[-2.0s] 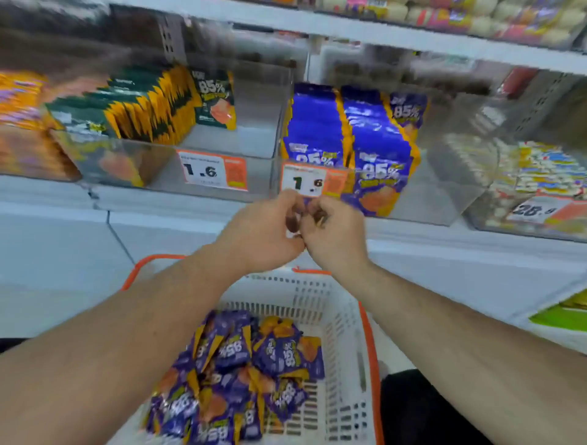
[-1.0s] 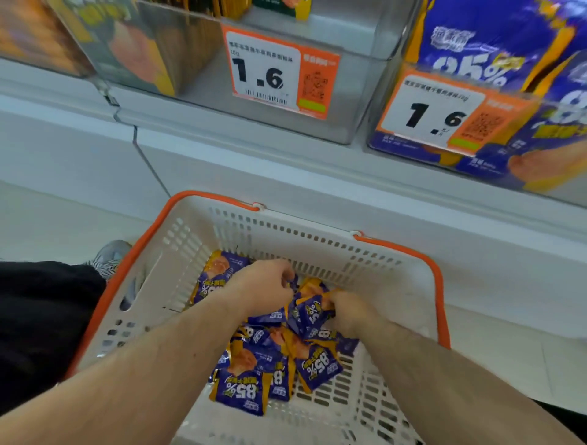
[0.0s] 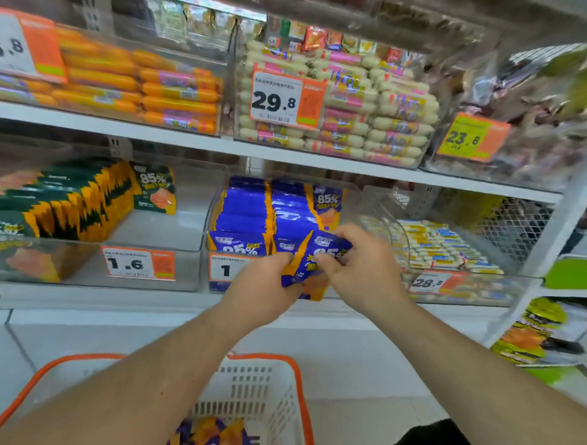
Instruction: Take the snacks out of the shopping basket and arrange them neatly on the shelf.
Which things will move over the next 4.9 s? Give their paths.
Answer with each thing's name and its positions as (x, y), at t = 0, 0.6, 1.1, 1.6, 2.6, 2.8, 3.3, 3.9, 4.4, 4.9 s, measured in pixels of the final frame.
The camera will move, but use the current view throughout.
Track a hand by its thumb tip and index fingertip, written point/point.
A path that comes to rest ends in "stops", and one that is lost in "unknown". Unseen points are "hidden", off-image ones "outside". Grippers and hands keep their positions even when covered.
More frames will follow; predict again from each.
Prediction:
purple 85% snack packet: (314, 258) (343, 209) (325, 207) stops
purple 85% snack packet: hidden hidden hidden hidden outside outside outside outside (215, 371) (287, 289)
left hand: (303, 282)/(306, 264) (327, 244)/(311, 208) (327, 246)/(307, 212) (327, 245)/(307, 212) (263, 255)/(265, 241) (212, 316)/(217, 295) (157, 402)/(167, 391) (154, 421)/(161, 414) (201, 400)/(199, 386) (276, 319)/(285, 306)
right hand: (316, 252)/(325, 236) (354, 205)/(355, 196) (335, 202)/(337, 197) (331, 206)/(344, 187) (266, 239)/(264, 245) (224, 298)/(219, 304) outside/(210, 440) outside (227, 344)/(226, 347) (286, 269)/(293, 249)

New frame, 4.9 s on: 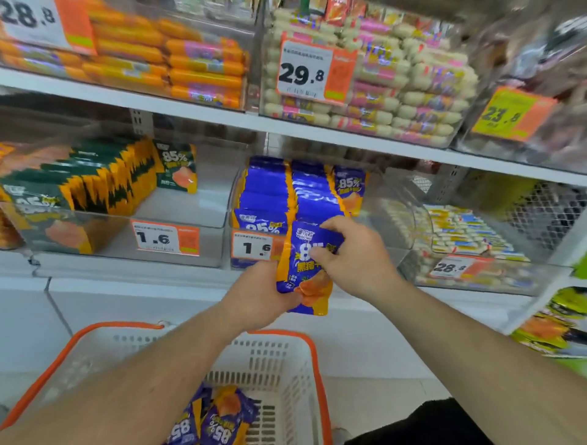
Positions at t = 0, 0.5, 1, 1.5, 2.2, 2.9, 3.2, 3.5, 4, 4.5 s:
purple 85% snack packet: (310, 266) (395, 191) (362, 189) (360, 197) (347, 190) (349, 188) stops
left hand: (299, 295)/(308, 282) (354, 225)/(344, 189) (348, 238)/(331, 189) (348, 236)/(331, 190) (348, 235)/(331, 191) (347, 236)/(329, 189) (341, 208)/(317, 172) (290, 188)/(252, 166) (288, 190)/(254, 170) (264, 255)/(261, 245)
right hand: (310, 246)/(317, 228) (410, 190)/(422, 178) (374, 172)/(378, 179) (372, 188)/(372, 188) (359, 185)/(366, 168) (353, 179)/(360, 176) (359, 175)/(351, 195) (347, 172)/(322, 196) (348, 177)/(349, 193) (262, 212)/(259, 220)

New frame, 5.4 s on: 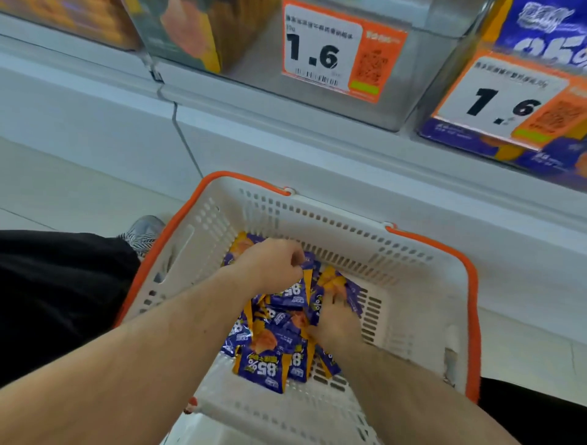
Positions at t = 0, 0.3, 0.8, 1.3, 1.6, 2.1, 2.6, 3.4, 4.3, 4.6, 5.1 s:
purple 85% snack packet: (323, 295) (327, 294) (481, 252) outside outside outside outside outside stops
purple 85% snack packet: hidden hidden hidden hidden hidden hidden hidden (292, 286) (292, 286) (301, 284) (414, 278)
left hand: (298, 265)/(303, 261) (307, 281)/(310, 275) (475, 275)/(464, 267) outside outside outside outside (545, 189)/(524, 130) (293, 261)/(292, 248) (295, 264)/(298, 252) (409, 276)/(406, 254)
right hand: (299, 320)/(329, 288) (343, 314)/(343, 283) (541, 211)/(532, 237) unknown

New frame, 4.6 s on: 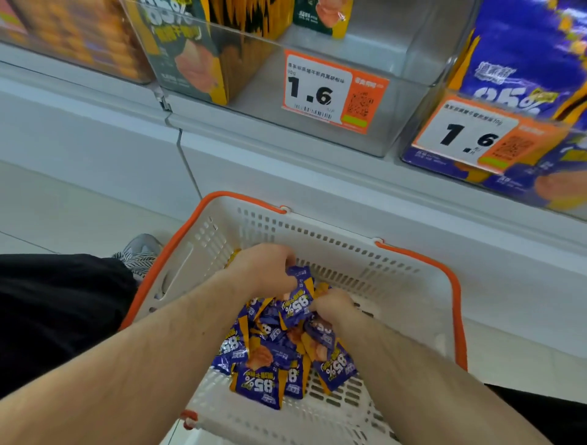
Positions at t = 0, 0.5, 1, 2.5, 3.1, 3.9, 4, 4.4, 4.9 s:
purple 85% snack packet: (297, 298) (402, 286) outside outside outside stops
purple 85% snack packet: hidden hidden hidden hidden hidden (285, 299) (285, 299) (291, 295) (403, 292)
left hand: (293, 278)/(295, 266) (400, 285)/(396, 265) outside outside outside (281, 265)/(288, 256) (278, 268)/(282, 259) (279, 266)/(284, 260) (369, 295)/(366, 263)
right hand: (316, 311)/(324, 306) (421, 253)/(404, 247) outside outside outside (310, 318)/(318, 316) (292, 317)/(300, 319) (313, 310)/(320, 306) (422, 266)/(428, 267)

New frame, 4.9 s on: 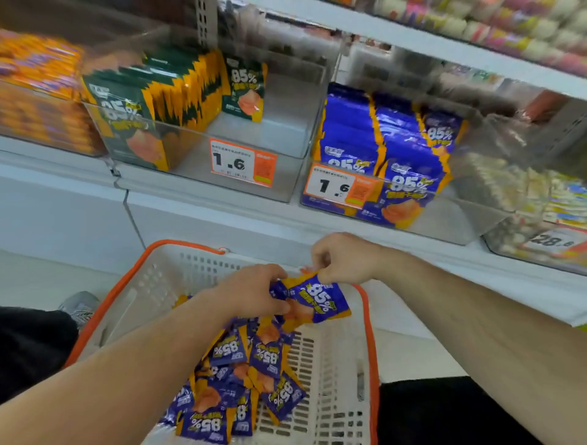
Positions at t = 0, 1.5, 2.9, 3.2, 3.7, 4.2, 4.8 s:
purple 85% snack packet: (313, 299) (444, 142) (444, 129) stops
purple 85% snack packet: (267, 349) (267, 349) (267, 349) (267, 349) (262, 340) (255, 348) (322, 285)
left hand: (290, 306)/(287, 283) (430, 190)/(428, 131) (341, 226)/(342, 204) (253, 282)/(259, 270) (233, 303)/(238, 298) (236, 307)/(244, 304) (308, 302)/(311, 268)
right hand: (322, 276)/(323, 275) (459, 131)/(459, 131) (356, 167)/(353, 174) (282, 277)/(282, 287) (247, 369)/(271, 324) (264, 363)/(267, 371) (332, 275)/(329, 276)

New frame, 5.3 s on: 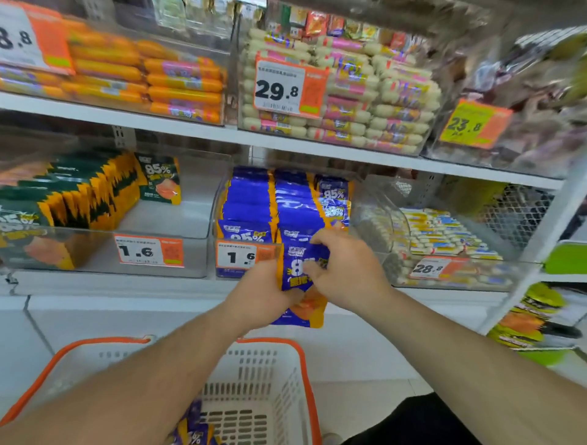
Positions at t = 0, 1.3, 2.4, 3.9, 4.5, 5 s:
purple 85% snack packet: (303, 279) (338, 220) (333, 205) hidden (330, 199) (330, 199)
purple 85% snack packet: hidden hidden hidden (159, 437) (242, 370) (313, 271)
left hand: (301, 292)/(312, 274) (302, 252)/(294, 220) (307, 249)/(300, 214) (124, 400)/(135, 391) (233, 374)/(227, 368) (313, 269)/(312, 267)
right hand: (303, 259)/(309, 238) (325, 219)/(334, 202) (332, 197)/(341, 196) outside (247, 338)/(236, 340) (307, 243)/(319, 230)

